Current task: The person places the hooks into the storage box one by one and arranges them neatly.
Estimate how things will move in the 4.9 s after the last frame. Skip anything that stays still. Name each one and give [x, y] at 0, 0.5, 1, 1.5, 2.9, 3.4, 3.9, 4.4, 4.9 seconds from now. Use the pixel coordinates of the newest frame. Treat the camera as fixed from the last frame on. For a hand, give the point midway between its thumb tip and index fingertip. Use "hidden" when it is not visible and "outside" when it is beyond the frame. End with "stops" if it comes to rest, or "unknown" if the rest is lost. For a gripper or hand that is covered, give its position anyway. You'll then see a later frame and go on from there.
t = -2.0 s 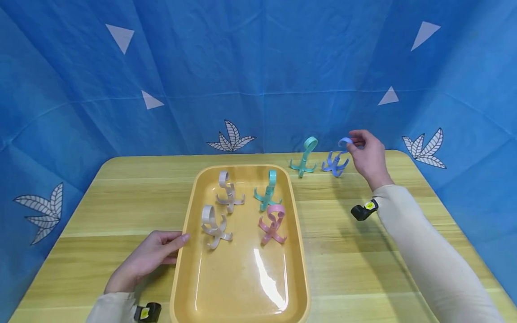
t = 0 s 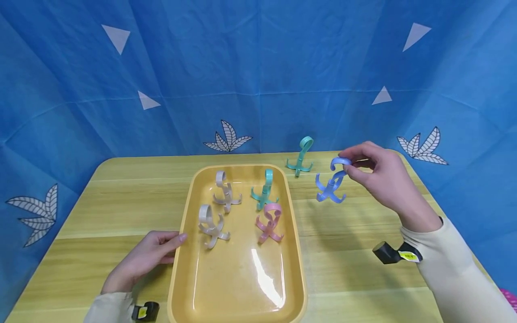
blue plastic hook: [333, 183] [334, 193] [330, 211] [308, 229] [239, 261] [225, 261] stops
right hand: [342, 162] [346, 174] [340, 191] [321, 214] [237, 248] [221, 248] [225, 248] [241, 238] [278, 203]

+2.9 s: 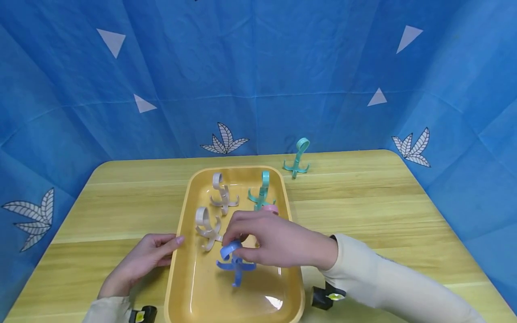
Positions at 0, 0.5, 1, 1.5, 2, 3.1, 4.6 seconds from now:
blue plastic hook: [236, 263] [222, 263] stops
right hand: [233, 250] [218, 250] [221, 250] [237, 239] [274, 205] [309, 147] [304, 141]

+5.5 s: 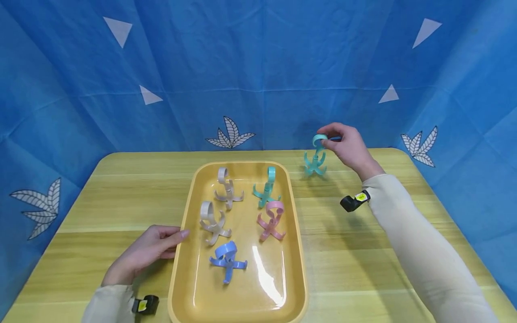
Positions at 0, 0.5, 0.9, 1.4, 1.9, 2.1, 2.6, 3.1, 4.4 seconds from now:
green plastic hook: [316, 157] [321, 160] [321, 165] [318, 176] [319, 179] [319, 182] [314, 206] [302, 233] [273, 266]
right hand: [320, 137] [327, 137] [328, 141] [326, 153] [326, 158] [325, 161] [321, 185] [308, 216] [278, 257]

